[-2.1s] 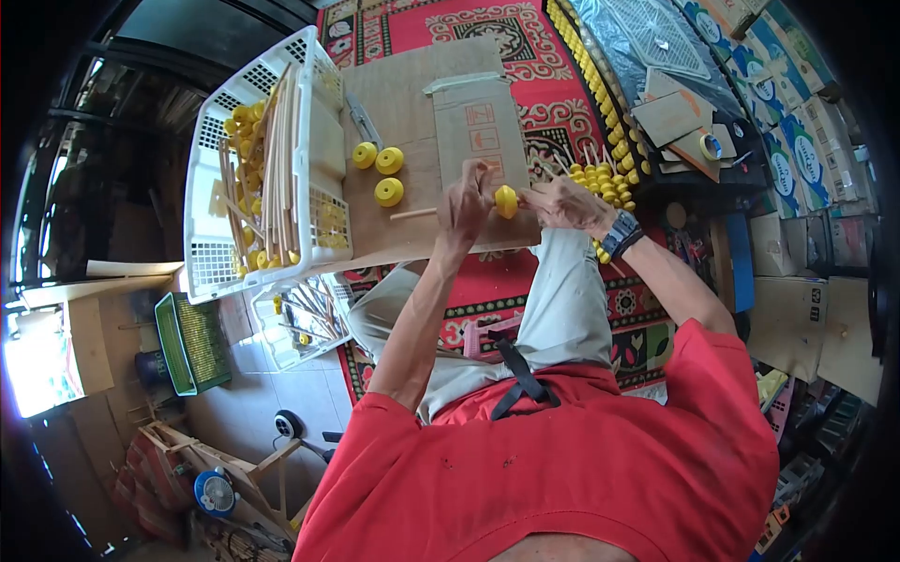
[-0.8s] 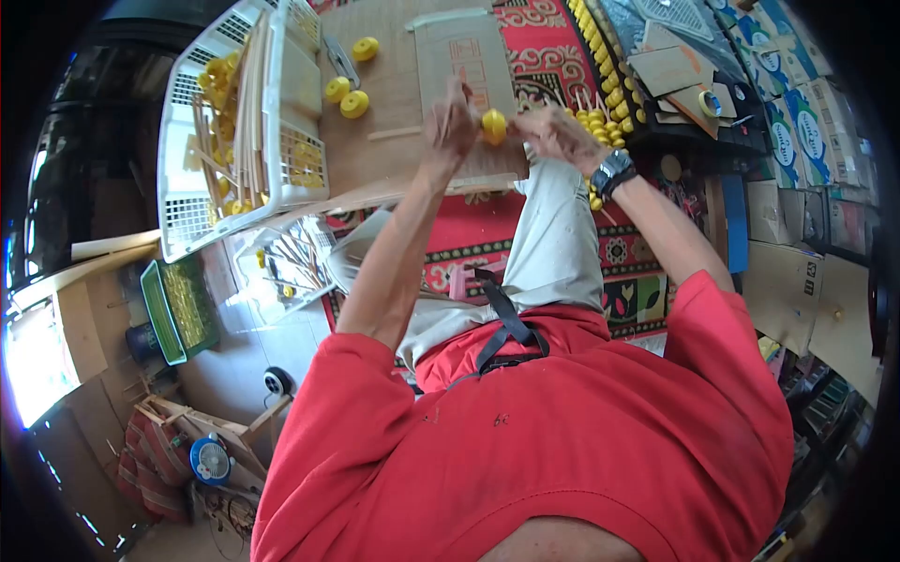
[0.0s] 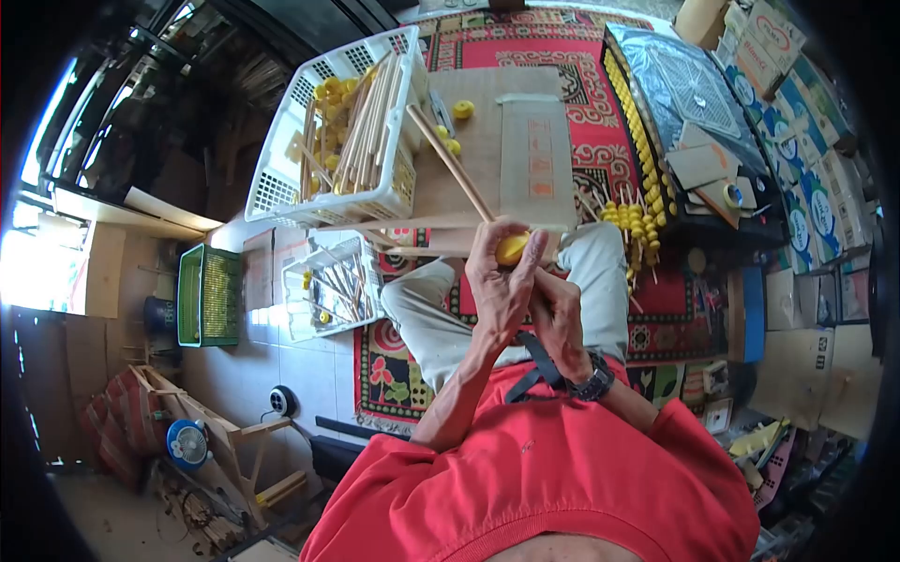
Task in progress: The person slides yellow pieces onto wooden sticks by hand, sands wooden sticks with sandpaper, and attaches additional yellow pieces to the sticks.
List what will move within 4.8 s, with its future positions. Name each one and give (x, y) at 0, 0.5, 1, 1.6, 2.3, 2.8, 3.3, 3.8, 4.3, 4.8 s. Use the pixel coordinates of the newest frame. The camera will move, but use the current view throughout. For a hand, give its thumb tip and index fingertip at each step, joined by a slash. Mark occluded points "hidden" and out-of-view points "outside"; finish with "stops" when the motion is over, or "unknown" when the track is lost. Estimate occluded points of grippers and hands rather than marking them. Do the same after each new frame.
wooden stick: (481, 208) (530, 175) (524, 187) (599, 218) (587, 201) (527, 217) (527, 228) (506, 239) (480, 235) (483, 228)
yellow plastic bead: (512, 249) (547, 231) (538, 225) (604, 255) (610, 249) (582, 262) (581, 284) (556, 292) (539, 281) (543, 274)
yellow plastic bead: (463, 110) (463, 110) (463, 110) (463, 110) (488, 105) (441, 155) (439, 155) (418, 149) (372, 136) (375, 121)
left hand: (535, 238)/(513, 222) (569, 246)/(547, 195) (583, 233)/(542, 193) (483, 149)/(466, 131) (473, 103)/(489, 109) (424, 158)/(446, 152) (445, 173)/(433, 147) (441, 173)/(413, 143) (407, 160)/(364, 129) (404, 122)/(377, 105)
right hand: (524, 286)/(521, 278) (556, 249)/(541, 267) (544, 244)/(538, 254) (613, 266)/(593, 270) (615, 261)/(612, 265) (591, 274)/(596, 263) (594, 299)/(590, 311) (570, 302)/(560, 316) (555, 304)/(543, 293) (555, 289)/(546, 278)

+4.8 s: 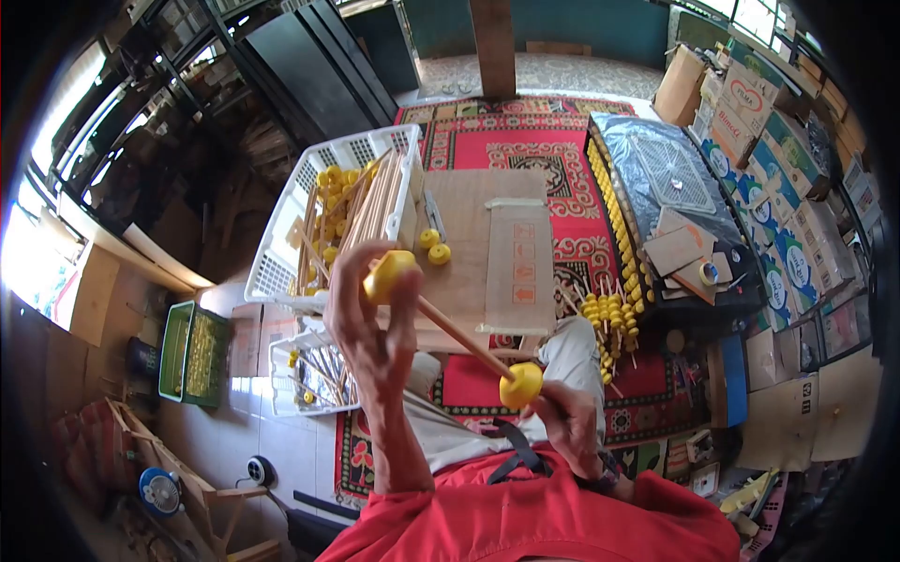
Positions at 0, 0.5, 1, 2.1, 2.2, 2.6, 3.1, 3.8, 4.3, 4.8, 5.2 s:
wooden stick: (471, 346) (455, 283) (507, 280) (567, 293) (566, 276) (565, 211) (558, 306) (562, 212) (549, 312) (506, 371) (489, 360)
yellow plastic bead: (522, 385) (506, 360) (533, 327) (595, 298) (593, 281) (587, 216) (588, 315) (584, 215) (576, 320) (533, 401) (516, 406)
yellow plastic bead: (392, 275) (481, 324) (513, 283) (535, 289) (535, 270) (539, 206) (532, 300) (542, 207) (527, 304) (488, 354) (447, 318)
left hand: (413, 269)/(390, 247) (511, 309)/(507, 301) (533, 278)/(525, 276) (535, 256)/(530, 259) (536, 241)/(531, 242) (533, 180)/(530, 181) (527, 267)/(522, 268) (531, 181)/(525, 185) (513, 269)/(507, 270) (490, 359)/(460, 335) (469, 296)/(470, 294)
right hand: (532, 398)/(525, 388) (524, 368)/(506, 393) (541, 345)/(530, 354) (613, 300)/(612, 300) (612, 283)/(611, 283) (599, 220)/(595, 213) (602, 320)/(602, 318) (596, 218)/(592, 213) (592, 331)/(598, 333) (545, 415)/(541, 410) (524, 418)/(512, 429)

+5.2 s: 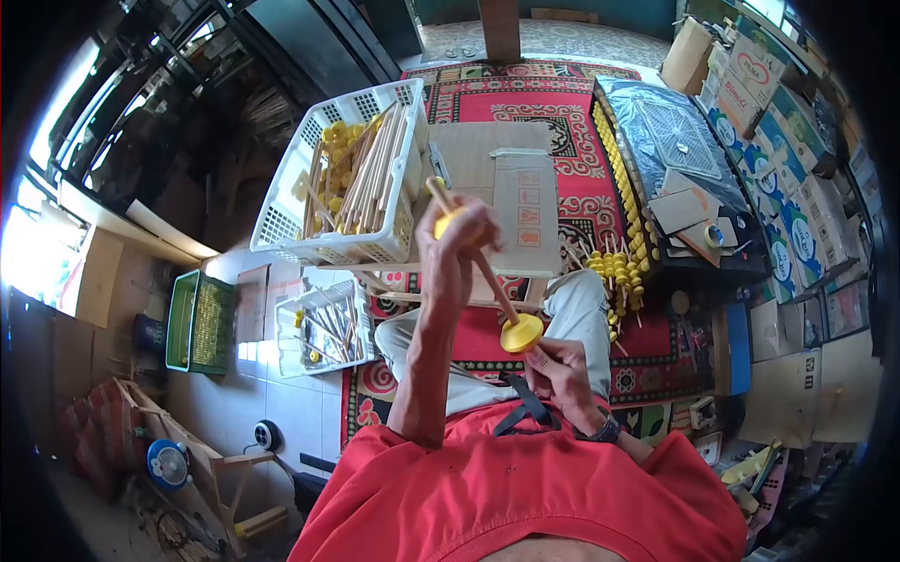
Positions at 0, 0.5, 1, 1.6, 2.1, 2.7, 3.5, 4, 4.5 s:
wooden stick: (494, 285) (581, 240) (535, 278) (512, 269) (484, 293) (489, 282) (484, 279) (460, 285) (458, 277)
yellow plastic bead: (522, 333) (601, 295) (571, 323) (566, 311) (532, 332) (539, 318) (540, 313) (518, 335) (508, 328)
yellow plastic bead: (451, 225) (596, 275) (560, 308) (552, 298) (514, 318) (519, 304) (517, 301) (496, 319) (487, 308)
yellow plastic bead: (444, 199) (445, 199) (458, 209) (449, 223) (380, 234) (339, 218) (320, 216) (346, 191) (375, 220)
left hand: (473, 207)/(474, 209) (467, 211)/(438, 193) (448, 207)/(457, 206) (439, 226)/(441, 214) (419, 237)/(395, 219) (394, 223)/(363, 212) (387, 217)/(349, 205) (412, 185)/(396, 160) (435, 216)/(412, 193)
right hand: (531, 346)/(518, 359) (611, 306)/(594, 315) (578, 335)/(581, 329) (577, 325)/(585, 314) (543, 350)/(545, 336) (551, 335)/(552, 321) (547, 337)/(550, 314) (530, 355)/(528, 342) (525, 332)/(507, 354)

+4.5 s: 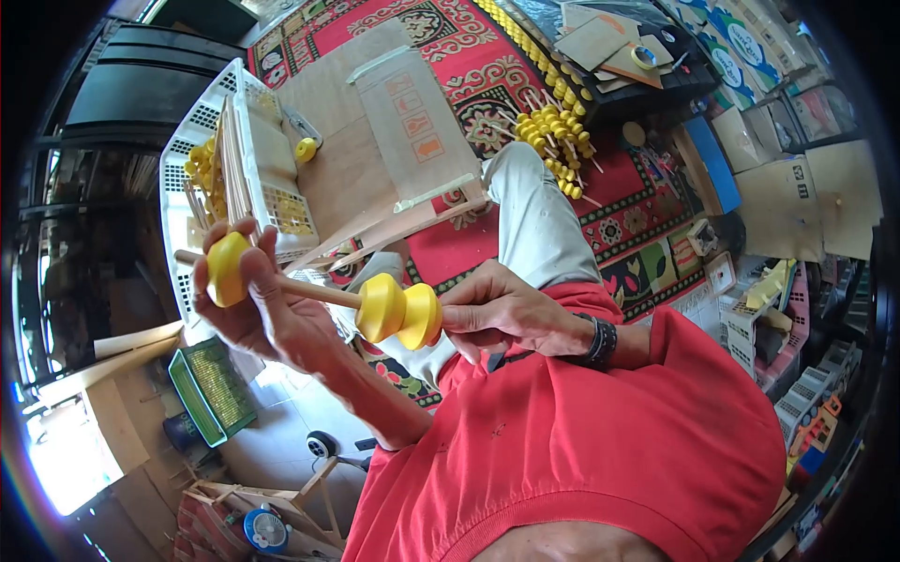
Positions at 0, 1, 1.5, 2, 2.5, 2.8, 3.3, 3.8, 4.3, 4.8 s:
wooden stick: (326, 294) (466, 165) (453, 138) (425, 43) (467, 170) (442, 96) (432, 76) (451, 221) (371, 250) (439, 143)
yellow plastic bead: (418, 316) (508, 148) (500, 127) (458, 35) (515, 162) (484, 89) (470, 71) (503, 231) (441, 297) (496, 195)
yellow plastic bead: (380, 308) (491, 155) (482, 134) (443, 40) (498, 169) (466, 94) (453, 75) (479, 226) (415, 279) (475, 176)
yellow plastic bead: (228, 270) (436, 177) (421, 150) (401, 52) (440, 179) (417, 102) (414, 81) (428, 217) (280, 218) (455, 158)
left hand: (244, 262)/(206, 257) (414, 134)/(415, 136) (399, 119)/(400, 121) (376, 42)/(379, 40) (409, 148)/(409, 143) (389, 78)/(392, 79) (381, 64)/(384, 64) (359, 214)/(329, 210) (278, 189)/(283, 187) (337, 154)/(300, 155)
right hand: (439, 314)/(434, 345) (533, 144)/(526, 142) (520, 123)/(518, 121) (474, 31)/(472, 29) (536, 161)/(527, 158) (502, 86)/(506, 86) (486, 70)/(488, 68) (520, 238)/(525, 237) (452, 309)/(449, 326) (516, 204)/(504, 223)

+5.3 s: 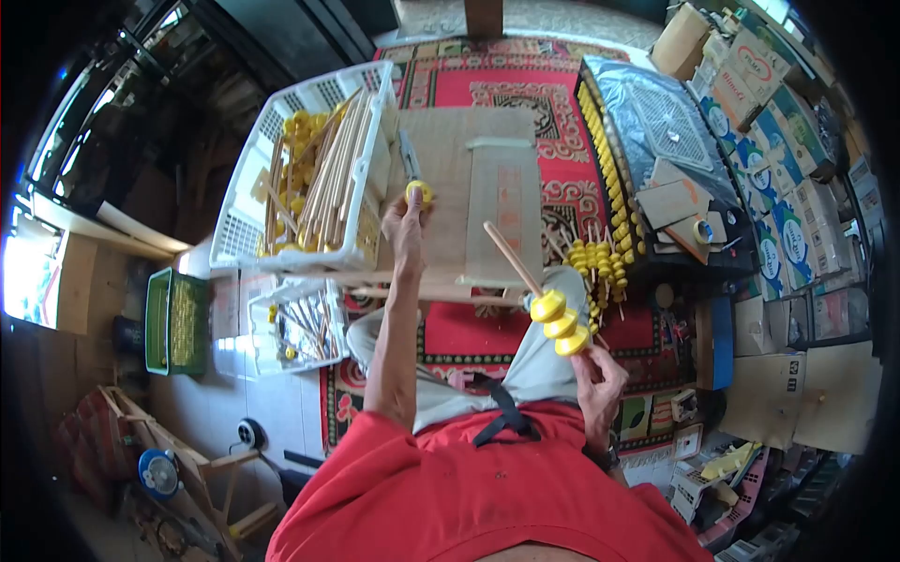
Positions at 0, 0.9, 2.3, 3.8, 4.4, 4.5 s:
wooden stick: (534, 287) (489, 302) (446, 288) (503, 260) (509, 216) (512, 197)
yellow plastic bead: (571, 340) (546, 361) (491, 356) (523, 331) (532, 290) (539, 280)
yellow plastic bead: (560, 323) (532, 345) (476, 333) (515, 305) (523, 264) (527, 255)
yellow plastic bead: (547, 306) (516, 327) (462, 308) (507, 276) (517, 236) (521, 226)
yellow plastic bead: (418, 194) (420, 253) (392, 227) (515, 248) (508, 185) (504, 165)
left hand: (414, 190)/(420, 190) (422, 264)/(408, 235) (402, 214)/(407, 196) (514, 247)/(530, 222) (512, 202)/(471, 165) (548, 278)/(483, 218)
right hand: (579, 353)/(583, 346) (559, 367)/(550, 372) (502, 373)/(489, 392) (534, 343)/(508, 354) (533, 306)/(519, 312) (535, 298)/(522, 304)

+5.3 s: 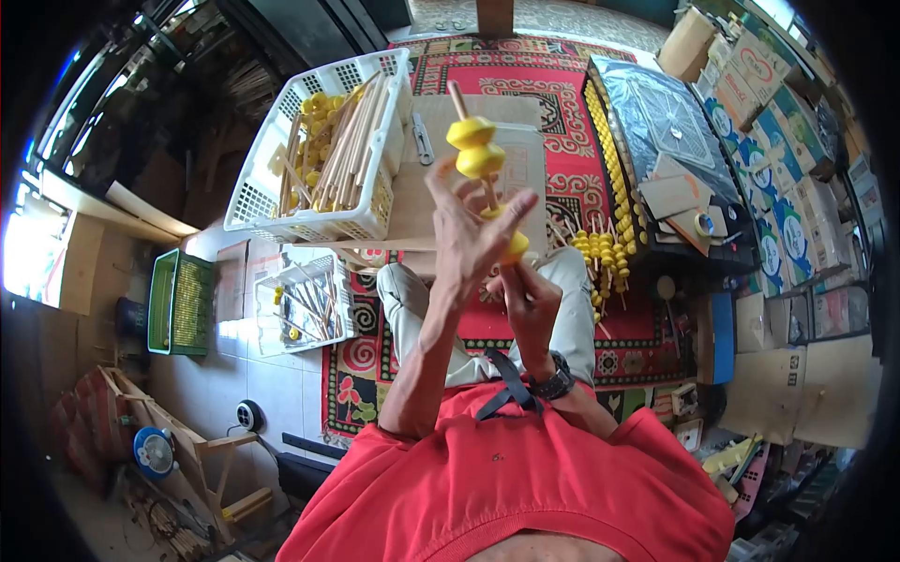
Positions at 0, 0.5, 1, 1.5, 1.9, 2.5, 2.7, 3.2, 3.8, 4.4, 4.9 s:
wooden stick: (489, 190) (486, 184) (482, 181) (470, 182) (483, 169) (476, 200) (485, 167) (545, 217) (607, 285) hidden hidden
yellow plastic bead: (512, 247) (511, 246) (490, 205) (489, 215) (504, 224) (505, 261) (514, 250) (553, 265) (610, 300) hidden hidden
yellow plastic bead: (494, 212) (488, 186) (481, 179) (461, 164) (473, 140) (494, 237) (505, 221) (550, 242) (608, 292) hidden hidden
yellow plastic bead: (480, 160) (479, 159) (474, 153) (445, 142) (462, 116) (455, 152) (500, 194) (549, 220) (607, 285) hidden hidden
yellow plastic bead: (471, 133) (470, 132) (464, 127) (429, 118) (451, 91) (449, 132) (468, 110) (534, 196) (603, 278) hidden hidden
left hand: (531, 195)/(463, 162) (529, 200)/(503, 184) (516, 201)/(487, 176) (507, 200)/(485, 180) (524, 208)/(494, 176) (475, 137)/(471, 136) (488, 173)/(518, 184) (526, 175)/(550, 188) (441, 332)/(433, 332) (431, 332)/(415, 310) (269, 137)/(270, 131)
right hand: (508, 268)/(501, 265) (506, 268)/(501, 268) (504, 266)/(497, 271) (509, 252)/(498, 250) (518, 242)/(501, 251) (513, 271)/(498, 288) (525, 261)/(505, 284) (560, 281)/(545, 295) (614, 303)/(606, 312) (596, 334)/(588, 334) (563, 306)/(588, 285)

